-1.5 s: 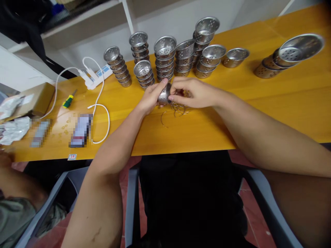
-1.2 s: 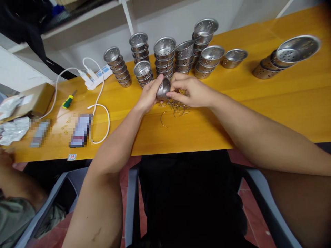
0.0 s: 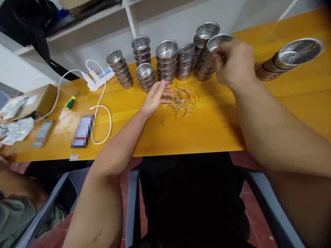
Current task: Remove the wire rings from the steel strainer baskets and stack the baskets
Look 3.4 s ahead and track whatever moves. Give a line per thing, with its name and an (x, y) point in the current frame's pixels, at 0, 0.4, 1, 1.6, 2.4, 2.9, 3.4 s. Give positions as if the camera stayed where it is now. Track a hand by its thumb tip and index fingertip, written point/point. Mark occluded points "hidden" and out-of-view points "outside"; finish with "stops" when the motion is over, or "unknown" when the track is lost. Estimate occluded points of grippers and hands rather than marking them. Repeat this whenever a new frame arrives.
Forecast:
perforated steel strainer basket: (234, 61) (234, 61) (267, 16) (166, 84) (167, 86) (170, 89) (169, 88)
thin wire ring: hidden hidden hidden hidden hidden (173, 88) (185, 85)
left hand: (163, 73)/(170, 81) (164, 75)/(170, 83) (166, 74)/(170, 84) (153, 71)/(170, 69) (164, 86)/(166, 78) (168, 91)/(169, 79) (163, 90)/(169, 85)
right hand: (214, 59)/(207, 60) (237, 40)/(234, 32) (248, 35)/(235, 36) (164, 101)/(156, 94) (162, 100)/(165, 95) (169, 91)/(182, 96) (177, 80)/(186, 85)

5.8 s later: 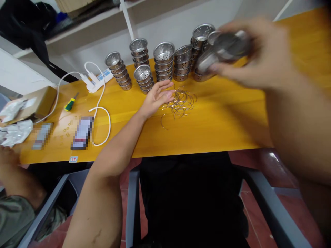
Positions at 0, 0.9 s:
nested steel strainer baskets: (231, 46) (161, 90)
left hand: (170, 94)/(171, 84) (163, 81)/(158, 82)
right hand: (190, 84)/(194, 54) (163, 89)/(159, 90)

